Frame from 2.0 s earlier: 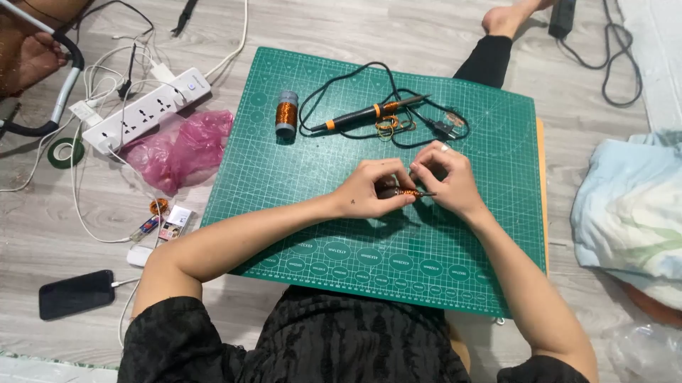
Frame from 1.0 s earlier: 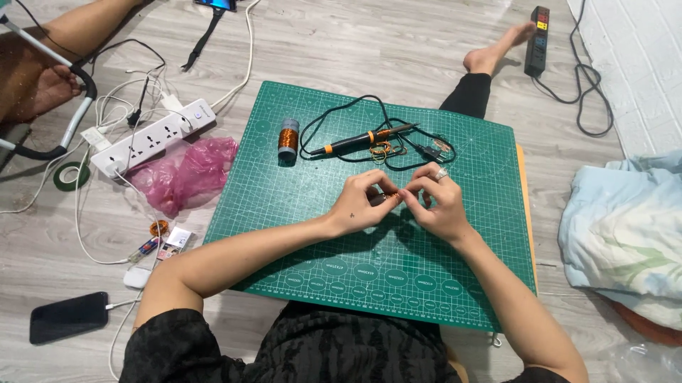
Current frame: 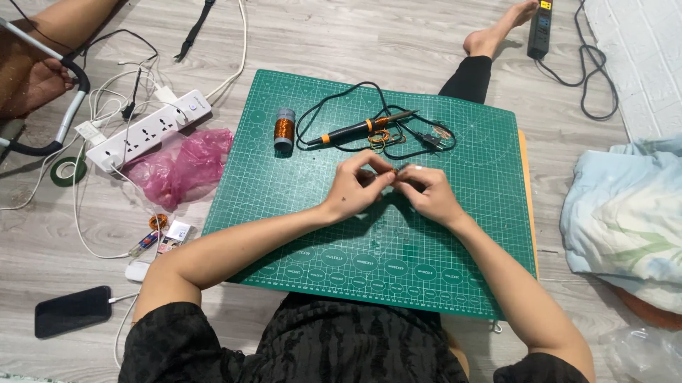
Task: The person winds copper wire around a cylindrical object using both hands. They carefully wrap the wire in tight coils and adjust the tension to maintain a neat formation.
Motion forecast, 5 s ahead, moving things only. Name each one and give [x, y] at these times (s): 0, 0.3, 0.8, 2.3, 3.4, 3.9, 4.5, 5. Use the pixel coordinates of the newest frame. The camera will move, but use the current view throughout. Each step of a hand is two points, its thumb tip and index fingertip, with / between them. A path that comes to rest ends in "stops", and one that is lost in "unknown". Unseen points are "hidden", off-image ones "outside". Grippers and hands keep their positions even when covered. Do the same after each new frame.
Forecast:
dark cylindrical tool with copper wire coils: [372, 179] [377, 188] [383, 207] [386, 205] [373, 194] stops
left hand: [391, 174]/[392, 169] [398, 186]/[397, 177] [396, 217]/[396, 203] [398, 213]/[395, 202] [386, 159]/[391, 163] [386, 164]/[390, 167] [391, 168]/[391, 162] [397, 177]/[399, 169]
right hand: [397, 184]/[392, 184] [402, 181]/[391, 173] [391, 187]/[389, 186] [402, 180]/[391, 167] [397, 178]/[394, 172] [393, 176]/[391, 175] [392, 183]/[388, 172] [389, 189]/[391, 179]

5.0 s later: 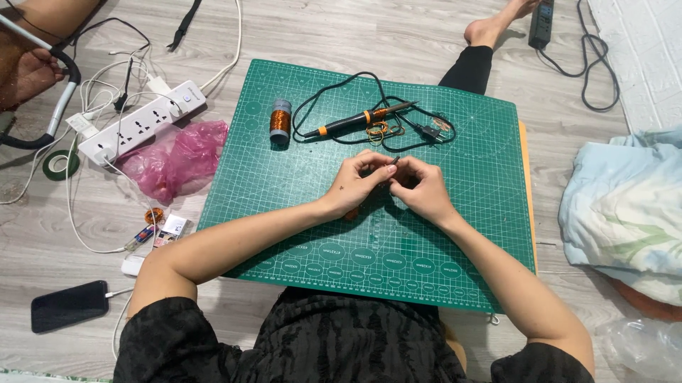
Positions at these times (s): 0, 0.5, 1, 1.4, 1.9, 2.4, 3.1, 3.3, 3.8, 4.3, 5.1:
left hand: [395, 171]/[398, 162] [394, 172]/[388, 148] [391, 176]/[382, 188] [392, 172]/[386, 188] [390, 167]/[383, 180] [385, 162]/[381, 179] [380, 158]/[377, 176] [379, 157]/[377, 176] [380, 158]/[377, 180] [380, 159]/[376, 182] [376, 155]/[376, 178]
right hand: [387, 184]/[389, 173] [395, 184]/[390, 181] [401, 183]/[389, 181] [397, 183]/[388, 178] [397, 176]/[390, 171] [400, 181]/[394, 181] [389, 183]/[385, 181] [372, 207]/[366, 209] [363, 203]/[357, 202] [371, 192]/[367, 191] [366, 206]/[358, 205]

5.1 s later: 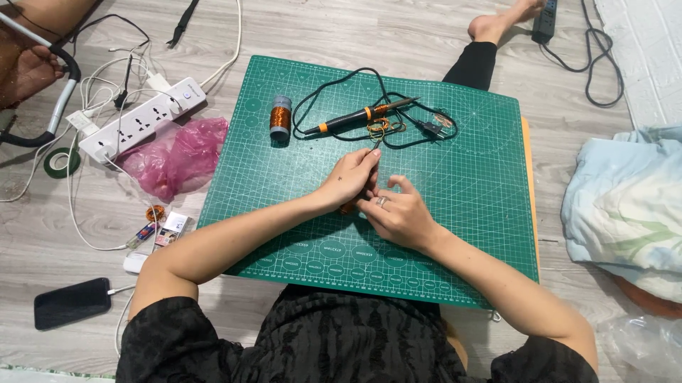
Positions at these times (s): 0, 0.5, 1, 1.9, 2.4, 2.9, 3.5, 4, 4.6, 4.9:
dark cylindrical tool with copper wire coils: [361, 184] [355, 172] [350, 166] [348, 166] [346, 160] [347, 160] [349, 161] [348, 160] [362, 172] [359, 171]
left hand: [376, 152]/[377, 176] [342, 130]/[355, 146] [326, 132]/[340, 146] [335, 128]/[346, 141] [331, 123]/[343, 137] [326, 122]/[340, 135] [327, 125]/[341, 138] [327, 126]/[340, 138] [355, 135]/[366, 150] [349, 134]/[360, 148]
right hand: [366, 204]/[358, 202] [359, 204]/[352, 205] [369, 193]/[368, 194] [380, 177]/[379, 181] [364, 199]/[362, 203] [367, 196]/[376, 194] [367, 197]/[376, 183] [372, 197]/[368, 194] [367, 193]/[387, 199] [364, 196]/[377, 200]

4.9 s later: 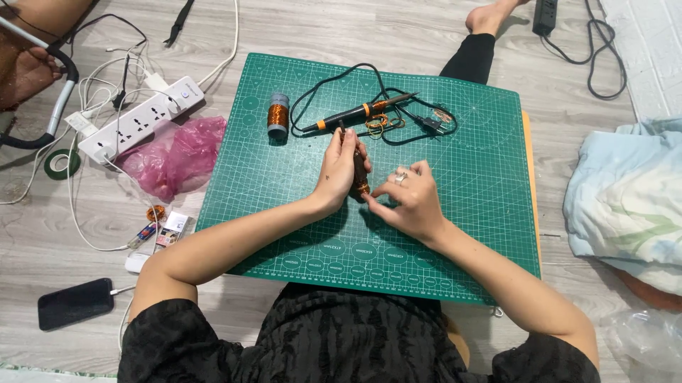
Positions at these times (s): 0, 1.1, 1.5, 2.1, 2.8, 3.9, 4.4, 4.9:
dark cylindrical tool with copper wire coils: [358, 167] [347, 160] [354, 165] [353, 165] [348, 162] stops
left hand: [347, 130]/[358, 144] [335, 121]/[345, 135] [353, 125]/[361, 143] [348, 125]/[358, 142] [337, 124]/[349, 139] [339, 125]/[350, 139] [330, 122]/[341, 134] [340, 123]/[352, 132]
right hand: [363, 192]/[376, 196] [380, 185]/[388, 186] [395, 173]/[383, 170] [362, 213]/[362, 215] [374, 191]/[385, 192] [367, 211]/[361, 215] [382, 188]/[378, 190] [381, 187]/[378, 189]

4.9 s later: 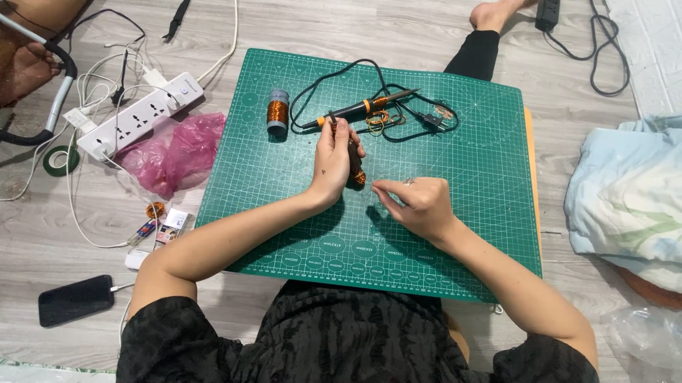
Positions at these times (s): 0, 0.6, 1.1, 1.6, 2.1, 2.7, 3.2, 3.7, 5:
left hand: [340, 120]/[352, 130] [370, 134]/[378, 145] [340, 125]/[352, 137] [345, 120]/[354, 135] [359, 125]/[366, 144] [360, 125]/[365, 145] [355, 127]/[362, 144] [332, 127]/[346, 140] [325, 117]/[336, 128]
right hand: [381, 185]/[379, 187] [372, 188]/[371, 188] [362, 199]/[363, 204] [397, 169]/[398, 175] [383, 180]/[379, 170] [379, 173]/[382, 173] [381, 180]/[377, 181] [363, 204]/[358, 205] [363, 214]/[342, 214]

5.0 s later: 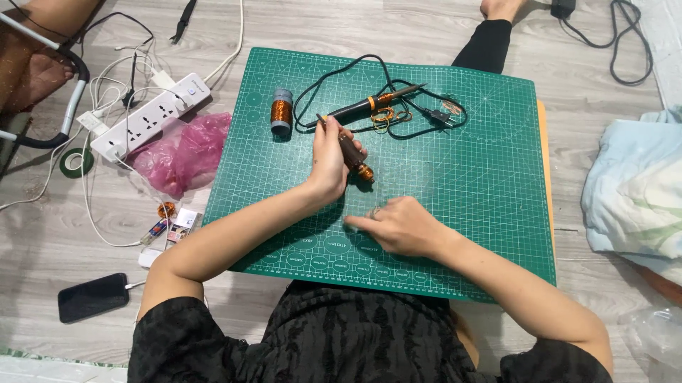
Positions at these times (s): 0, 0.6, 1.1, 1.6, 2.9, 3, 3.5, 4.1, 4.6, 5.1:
dark cylindrical tool with copper wire coils: [351, 152] [346, 154] [351, 159] [357, 166] [346, 154] [346, 158] [350, 163] [351, 165] [361, 164] [364, 168]
left hand: [327, 116]/[338, 127] [341, 112]/[350, 126] [357, 119]/[363, 136] [357, 124]/[364, 142] [332, 115]/[343, 127] [342, 117]/[352, 130] [364, 127]/[369, 144] [370, 130]/[372, 149] [378, 146]/[383, 160] [376, 153]/[388, 162]
right hand: [367, 215]/[345, 214] [427, 168]/[413, 172] [404, 180]/[388, 168] [378, 180]/[380, 180] [392, 177]/[389, 184] [401, 171]/[400, 171] [404, 172]/[404, 163] [437, 144]/[430, 104] [396, 168]/[389, 164] [403, 164]/[391, 163]

